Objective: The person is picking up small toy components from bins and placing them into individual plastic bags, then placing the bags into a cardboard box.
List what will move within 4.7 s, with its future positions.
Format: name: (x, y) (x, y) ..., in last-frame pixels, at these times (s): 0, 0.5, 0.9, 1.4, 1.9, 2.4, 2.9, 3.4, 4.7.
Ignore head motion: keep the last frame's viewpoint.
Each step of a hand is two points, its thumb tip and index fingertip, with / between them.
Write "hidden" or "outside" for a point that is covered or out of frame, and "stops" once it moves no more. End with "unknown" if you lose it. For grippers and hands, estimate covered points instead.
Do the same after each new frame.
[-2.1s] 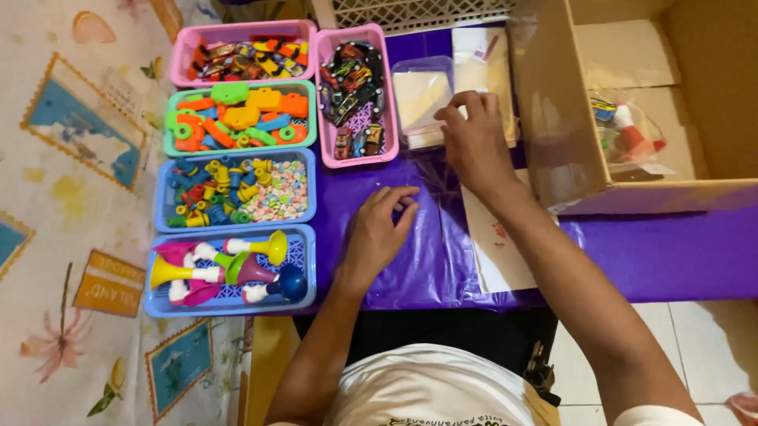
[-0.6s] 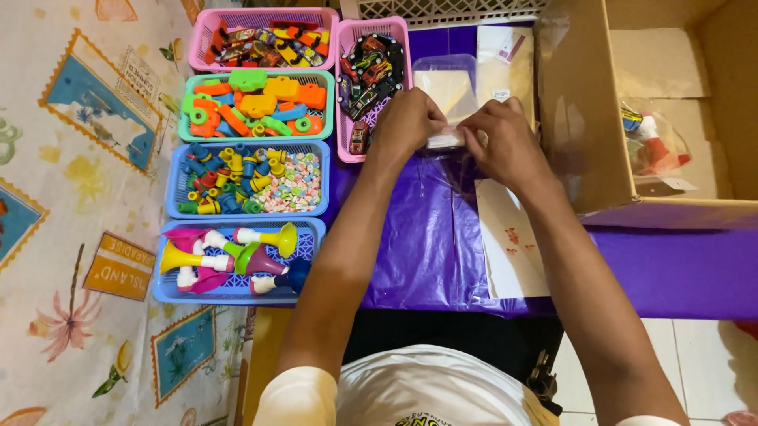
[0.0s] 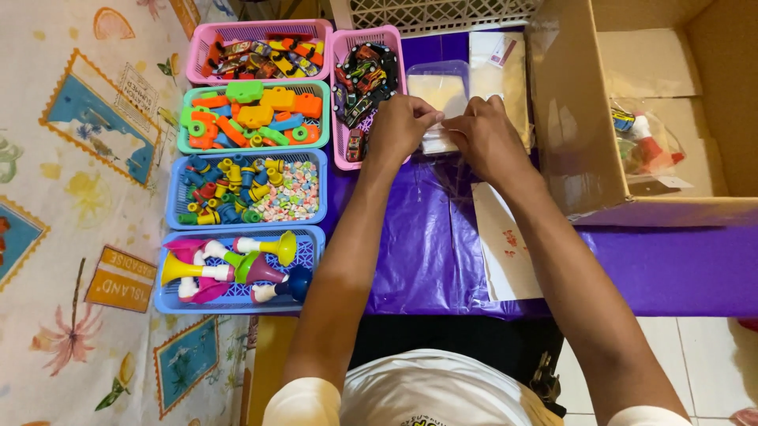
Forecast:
clear plastic bag: (438, 109) (438, 105) (440, 107) (440, 108) (441, 109) (442, 118) (447, 179) (418, 235) (378, 248)
left hand: (438, 116)/(440, 116) (438, 114)/(439, 113) (438, 113)/(439, 111) (438, 115)/(439, 112) (439, 116)/(439, 114) (437, 102)/(438, 106) (433, 187)/(431, 178) (404, 244)/(400, 233) (375, 232)/(386, 196)
right hand: (453, 137)/(447, 129) (452, 126)/(448, 122) (452, 130)/(447, 126) (449, 132)/(448, 129) (448, 135)/(446, 128) (455, 124)/(460, 122) (481, 178)/(479, 167) (436, 242)/(437, 234) (402, 287)/(390, 266)

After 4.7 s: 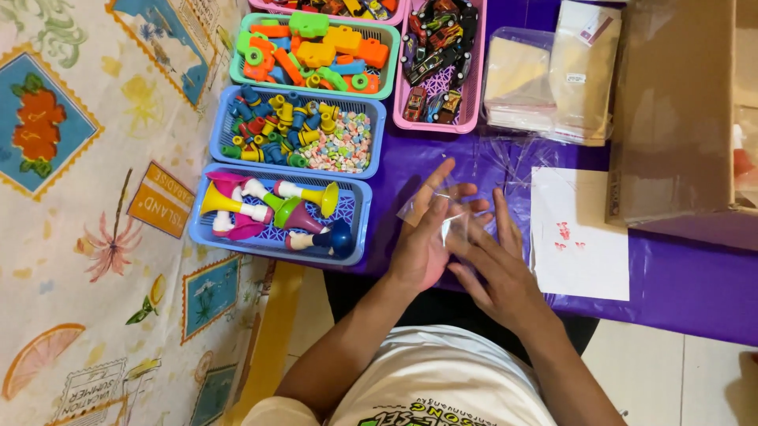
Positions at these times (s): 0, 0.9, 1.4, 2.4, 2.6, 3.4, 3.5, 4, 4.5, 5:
clear plastic bag: (436, 218) (448, 226) (451, 230) (434, 220) (433, 217) (458, 208) (456, 208) (451, 214) (449, 214) (445, 209)
left hand: (444, 199)/(451, 164) (470, 224)/(467, 177) (478, 236)/(476, 208) (450, 207)/(454, 192) (444, 208)/(449, 192) (439, 194)/(451, 169) (447, 197)/(460, 174) (461, 210)/(466, 180) (462, 210)/(460, 177) (462, 209)/(452, 175)
right hand: (455, 262)/(447, 238) (449, 260)/(437, 227) (453, 265)/(443, 225) (451, 265)/(437, 235) (448, 273)/(445, 232) (453, 275)/(443, 232) (449, 275)/(442, 230) (447, 279)/(444, 227) stops

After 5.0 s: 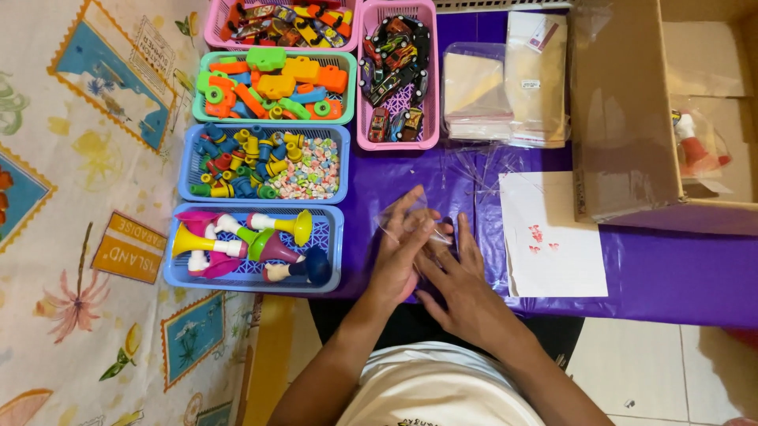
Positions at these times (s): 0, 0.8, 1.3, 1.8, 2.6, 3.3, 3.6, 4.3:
clear plastic bag: (416, 225) (416, 232) (427, 224) (433, 232) (424, 241) (420, 241) (419, 236) (402, 231)
left hand: (430, 224)/(419, 190) (411, 214)/(401, 179) (418, 220)/(415, 186) (411, 222)/(417, 195) (439, 294)/(452, 226) (422, 256)/(422, 212) (424, 257)/(419, 207) (422, 267)/(405, 198)
right hand: (420, 294)/(409, 252) (431, 288)/(424, 237) (434, 288)/(427, 235) (439, 284)/(422, 243) (440, 295)/(420, 254) (453, 274)/(436, 250) (454, 266)/(441, 247) (430, 193)/(413, 189)

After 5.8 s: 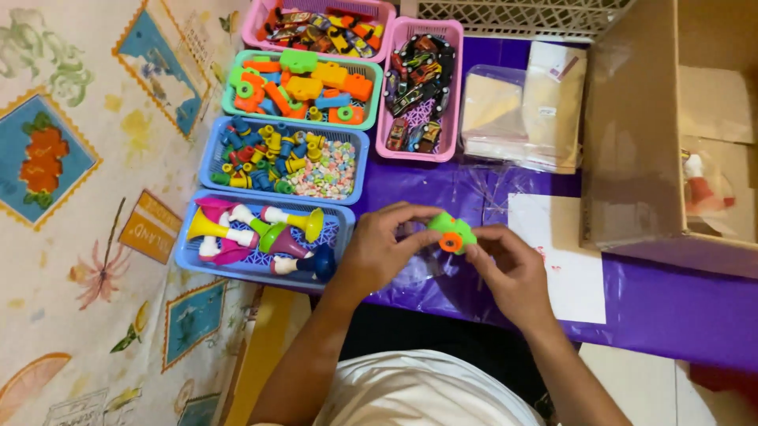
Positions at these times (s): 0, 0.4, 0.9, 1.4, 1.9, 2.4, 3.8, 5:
green toy camera with orange lens: (451, 233) (471, 264) (474, 265) (472, 272) (464, 266) (467, 255) (462, 253) (470, 263)
left hand: (444, 235)/(444, 209) (463, 254)/(475, 239) (463, 257)/(468, 241) (461, 290)/(467, 253) (458, 281)/(460, 243) (454, 268)/(458, 236) (468, 270)/(470, 229) (476, 275)/(468, 243)
right hand: (468, 247)/(466, 234) (473, 288)/(482, 245) (472, 295)/(487, 248) (483, 292)/(479, 252) (470, 287)/(479, 247) (475, 271)/(478, 236) (470, 266)/(481, 239) (478, 277)/(492, 248)

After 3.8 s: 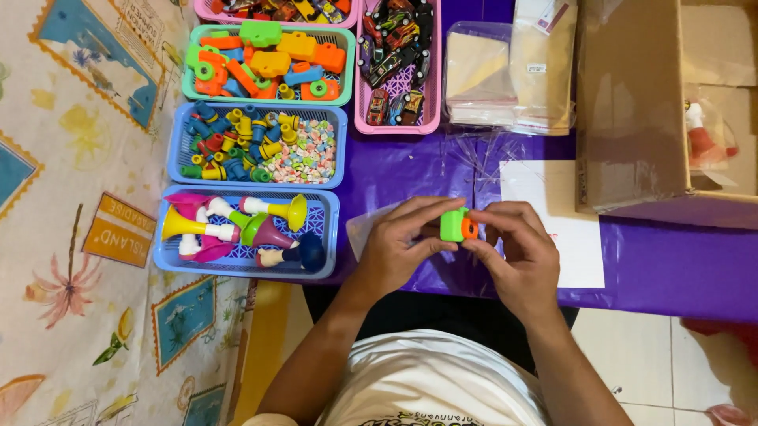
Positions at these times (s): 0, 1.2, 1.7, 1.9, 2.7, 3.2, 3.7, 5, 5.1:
green toy camera with orange lens: (457, 225) (466, 234) (470, 246) (476, 239) (482, 246) (481, 251) (477, 239) (478, 250) (480, 254)
left hand: (462, 244)/(462, 199) (470, 249)/(462, 215) (463, 253)/(469, 230) (475, 262)/(480, 214) (485, 260)/(482, 243) (482, 257)/(482, 242) (470, 256)/(471, 213) (477, 255)/(475, 232) (478, 257)/(476, 236)
right hand: (465, 239)/(475, 209) (473, 250)/(488, 218) (477, 262)/(489, 228) (477, 249)/(492, 229) (484, 256)/(493, 241) (482, 260)/(493, 243) (487, 250)/(495, 222) (469, 274)/(489, 226) (474, 265)/(486, 235)

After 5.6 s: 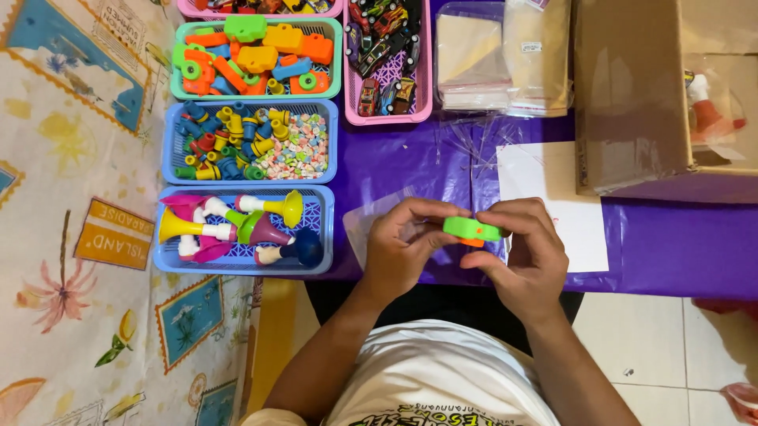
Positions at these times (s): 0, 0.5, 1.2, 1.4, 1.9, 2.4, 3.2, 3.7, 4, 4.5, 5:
green toy camera with orange lens: (471, 230) (470, 236) (470, 233) (471, 232) (471, 220) (468, 223) (471, 225) (470, 213) (471, 215) (456, 231) (477, 227)
left hand: (460, 234)/(454, 211) (467, 242)/(462, 217) (474, 240)/(471, 219) (472, 238)/(467, 219) (462, 243)/(446, 179) (458, 238)/(449, 197) (461, 230)/(454, 207) (451, 226)/(435, 174) (452, 231)/(431, 170) (468, 260)/(440, 177) (468, 264)/(440, 181)
right hand: (465, 256)/(484, 213) (463, 250)/(479, 221) (473, 236)/(477, 221) (471, 239)/(477, 220) (476, 236)/(492, 198) (472, 238)/(487, 206) (483, 232)/(495, 215) (476, 239)/(503, 200) (484, 231)/(503, 199) (470, 251)/(461, 202) (476, 232)/(477, 192)

